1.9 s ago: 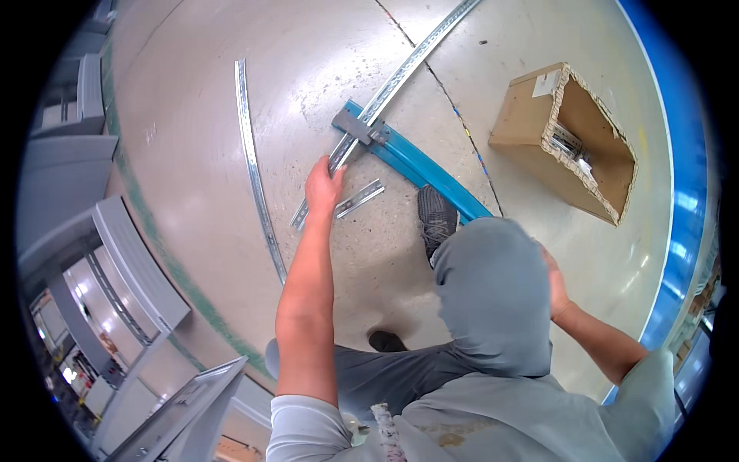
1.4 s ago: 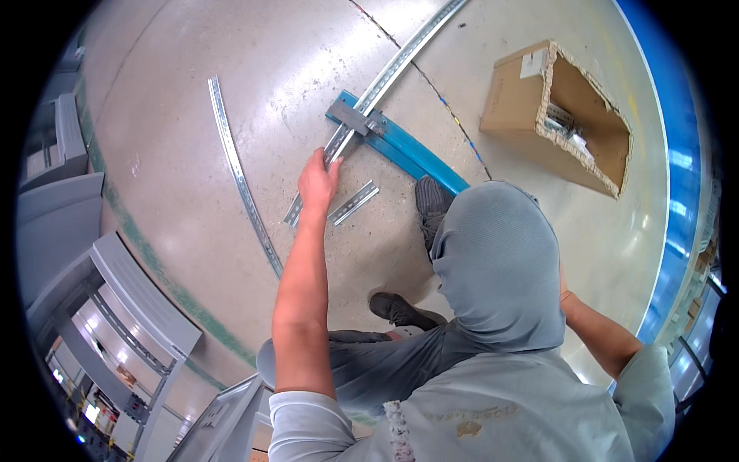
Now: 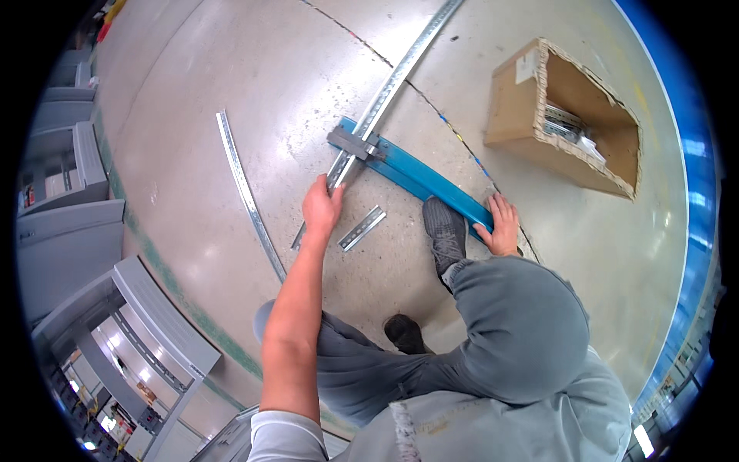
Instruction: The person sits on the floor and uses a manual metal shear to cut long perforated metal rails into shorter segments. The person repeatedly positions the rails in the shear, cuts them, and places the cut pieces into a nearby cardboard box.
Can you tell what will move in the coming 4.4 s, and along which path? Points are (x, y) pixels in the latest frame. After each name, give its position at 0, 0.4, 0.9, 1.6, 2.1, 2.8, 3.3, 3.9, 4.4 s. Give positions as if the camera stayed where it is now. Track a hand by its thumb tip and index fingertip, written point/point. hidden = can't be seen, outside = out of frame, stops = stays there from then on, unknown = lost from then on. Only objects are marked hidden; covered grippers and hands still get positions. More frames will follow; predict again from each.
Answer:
teal manual metal shear with long lever: (425, 179) (433, 182) (435, 184) (432, 174) (427, 173) (332, 187) (432, 185) (428, 174) (428, 197)
long perforated metal rail: (383, 98) (383, 96) (378, 102) (379, 103) (378, 104) (377, 101) (371, 109) (369, 106) (374, 102)
right hand: (473, 226)/(489, 198) (497, 245)/(498, 227) (528, 256)/(506, 211) (489, 233)/(490, 210) (481, 230)/(483, 203) (363, 140)/(403, 180) (509, 251)/(503, 216) (480, 229)/(489, 196) (593, 308)/(577, 243)

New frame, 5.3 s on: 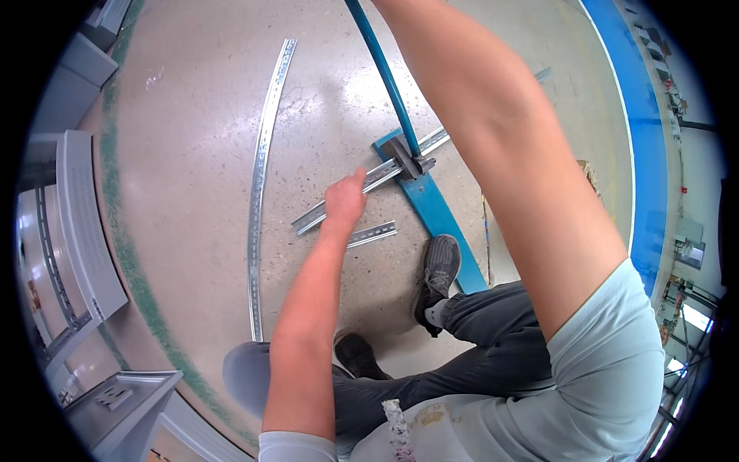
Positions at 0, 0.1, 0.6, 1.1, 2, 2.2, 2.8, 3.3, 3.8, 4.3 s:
teal manual metal shear with long lever: (390, 87) (397, 86) (500, 214) (449, 231) (439, 219) (442, 218) (435, 217) (442, 214) (437, 216) (444, 218)
long perforated metal rail: (428, 143) (438, 140) (430, 137) (430, 134) (423, 135) (426, 135) (423, 134) (424, 134) (419, 133) (414, 132)
short perforated metal rail piece: (344, 196) (348, 194) (340, 195) (333, 192) (332, 200) (335, 198) (330, 198) (331, 195) (328, 201) (325, 208)
left hand: (362, 192)/(358, 181) (364, 193)/(360, 181) (353, 193)/(354, 178) (351, 191)/(348, 180) (345, 199)/(342, 188) (345, 197)/(343, 186) stops
right hand: outside outside (605, 314)/(617, 279) (517, 331)/(520, 317) (464, 274)/(484, 251) (448, 253)/(468, 231) (449, 253)/(460, 236) (461, 264)/(470, 261) (455, 258)/(465, 245) (470, 265)/(479, 257)

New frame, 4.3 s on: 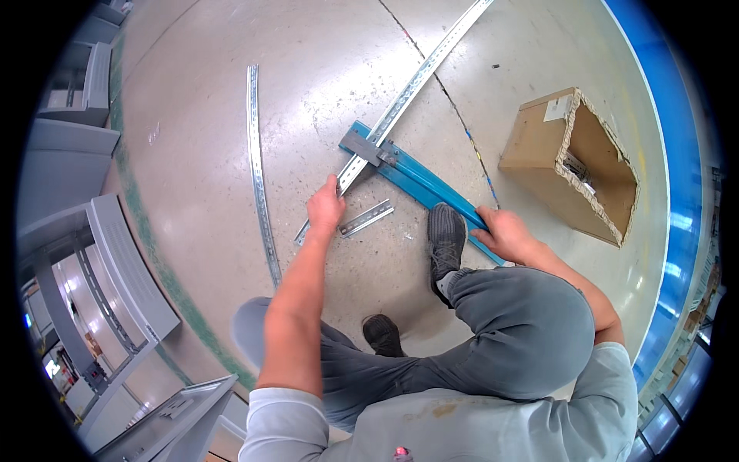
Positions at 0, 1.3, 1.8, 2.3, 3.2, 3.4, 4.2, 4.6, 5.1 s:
long perforated metal rail: (395, 111) (396, 119) (393, 120) (391, 120) (393, 119) (389, 118) (382, 120) (382, 125) (388, 128)
short perforated metal rail piece: (328, 202) (331, 198) (338, 212) (337, 208) (338, 209) (333, 208) (338, 220) (334, 216) (343, 220)
left hand: (340, 196)/(336, 185) (343, 192)/(341, 179) (346, 201)/(340, 190) (348, 203)/(341, 192) (346, 203)/(341, 193) (342, 202)/(338, 191) (352, 209)/(341, 202) (358, 204)/(341, 201) (352, 210)/(344, 202)
right hand: (474, 232)/(484, 222) (491, 238)/(492, 218) (476, 235)/(480, 220) (461, 222)/(471, 206) (507, 256)/(509, 239) (537, 269)/(529, 235) (524, 253)/(520, 229) (394, 110)/(404, 112) (399, 99)/(396, 102)

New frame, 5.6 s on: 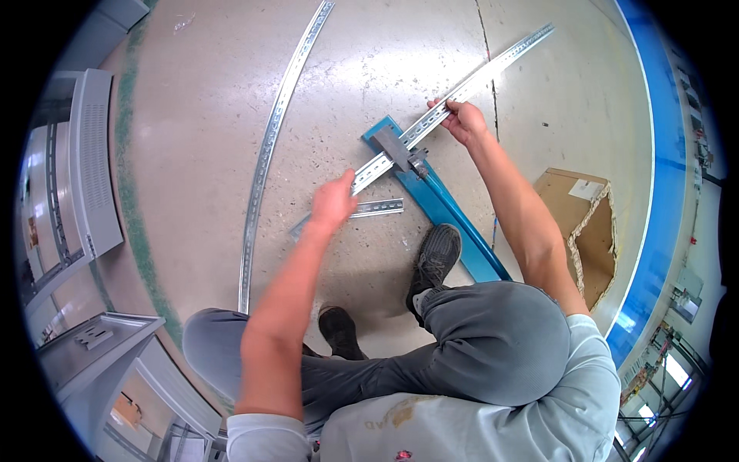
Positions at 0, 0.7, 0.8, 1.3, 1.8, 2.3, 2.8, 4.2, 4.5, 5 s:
teal manual metal shear with long lever: (458, 215) (458, 215) (458, 215) (458, 215) (458, 215) (458, 215) (446, 205) (470, 178) (362, 78) (388, 88)
long perforated metal rail: (426, 122) (420, 123) (423, 122) (424, 119) (426, 119) (415, 118) (444, 114) (409, 129) (403, 125) (443, 86)
short perforated metal rail piece: (338, 194) (333, 194) (338, 200) (334, 193) (334, 194) (339, 200) (336, 198) (343, 197) (344, 196) (321, 213)
left hand: (353, 194)/(349, 182) (353, 194)/(348, 182) (353, 195)/(348, 184) (349, 194)/(345, 184) (357, 193)/(345, 184) (367, 185)/(351, 194) (361, 185)/(348, 196) (373, 187)/(358, 188) (376, 188)/(361, 188) (340, 211)/(322, 204)
right hand: (450, 101)/(442, 100) (453, 97)/(444, 97) (460, 91)/(451, 91) (465, 73)/(458, 78) (465, 78)/(459, 81) (466, 189)/(466, 170) (450, 237)/(472, 205) (675, 190)/(626, 95) outside outside

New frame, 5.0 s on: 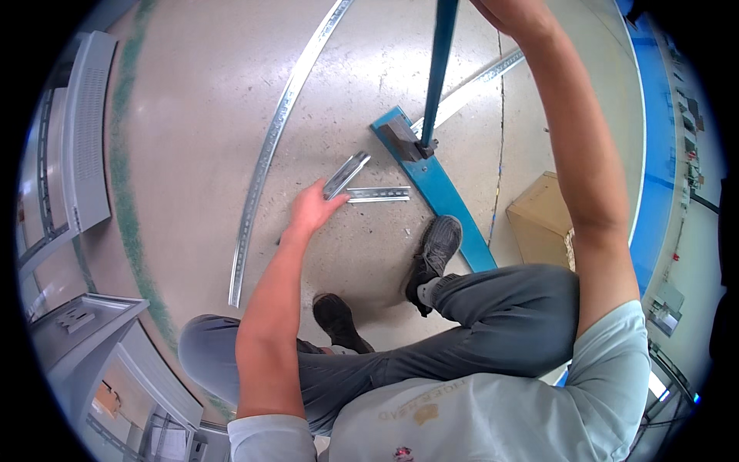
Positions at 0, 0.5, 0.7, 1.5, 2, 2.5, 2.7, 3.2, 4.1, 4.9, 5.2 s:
teal manual metal shear with long lever: (438, 72) (502, 168) (506, 191) stops
long perforated metal rail: (475, 83) (475, 83) (475, 83) (475, 79) (484, 83) (489, 94) (495, 96) (496, 89) (488, 100) (507, 84) (504, 45)
short perforated metal rail piece: (322, 198) (304, 163) (301, 167) (290, 151) (357, 182) (367, 184) (369, 185) (363, 182) (363, 180) (348, 138) (435, 24)
short perforated metal rail piece: (326, 200) (309, 166) (305, 171) (308, 152) stops
left hand: (343, 196)/(324, 190) (312, 174)/(302, 170) (311, 172)/(303, 170) (306, 150)/(299, 148) (377, 161)/(371, 167) (387, 163)/(384, 162) (389, 164)/(386, 163) (383, 161)/(379, 160) (382, 159)/(378, 161) (373, 116)/(365, 119) (465, 30)/(449, 28)
right hand: outside (554, 227)/(541, 183) (507, 191)/(484, 147) (447, 96)/(446, 98) (466, 91)/(465, 93) (464, 103)/(463, 103) (466, 104)/(464, 106) (465, 98)/(462, 102) (460, 105)/(457, 108) (483, 84)/(479, 88) (446, 68)/(441, 70)

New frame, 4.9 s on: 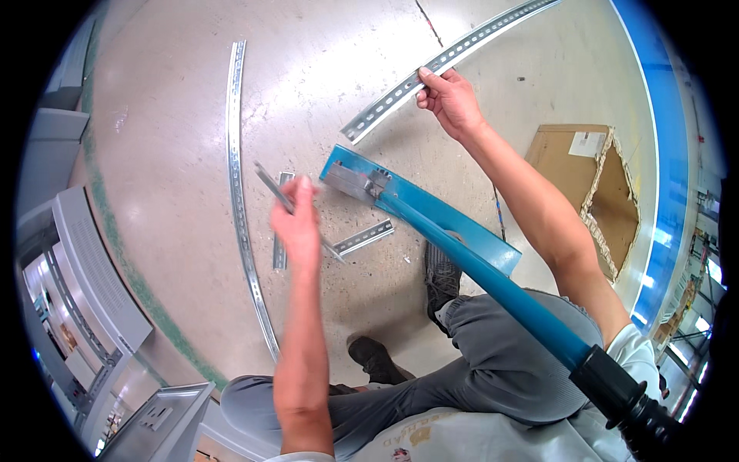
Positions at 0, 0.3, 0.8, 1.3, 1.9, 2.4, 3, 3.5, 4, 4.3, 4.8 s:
teal manual metal shear with long lever: (462, 255) (462, 255) (462, 255) (462, 255) (462, 255) (462, 255) (441, 229) (466, 247) (467, 242) (460, 232) (460, 232)
long perforated metal rail: (445, 59) (401, 23) (240, 138) (326, 308) (318, 303) (312, 296) (321, 280) (324, 251) (348, 199) (351, 193) (351, 193)
short perforated metal rail piece: (297, 213) (294, 61) (207, 274) (258, 335) (299, 372) (288, 358) (287, 348) (280, 329) (316, 222) (284, 251) (309, 264)
left hand: (308, 180)/(307, 180) (329, 44)/(319, 49) (230, 235)/(232, 243) (309, 370)/(311, 376) (310, 350)/(314, 354) (300, 338)/(301, 349) (299, 334)/(302, 342) (297, 316)/(299, 324) (338, 206)/(332, 218) (310, 239)/(294, 235) (337, 258)/(318, 238)
right hand: (420, 71)/(419, 77) (346, 95)/(347, 97) (408, 98)/(401, 97) (366, 256)/(361, 245) (356, 203)/(356, 213) (358, 208)/(357, 219) (411, 220)/(421, 197) (456, 251)/(447, 227) (467, 264)/(462, 222) (444, 265)/(440, 239) (354, 231)/(359, 238)

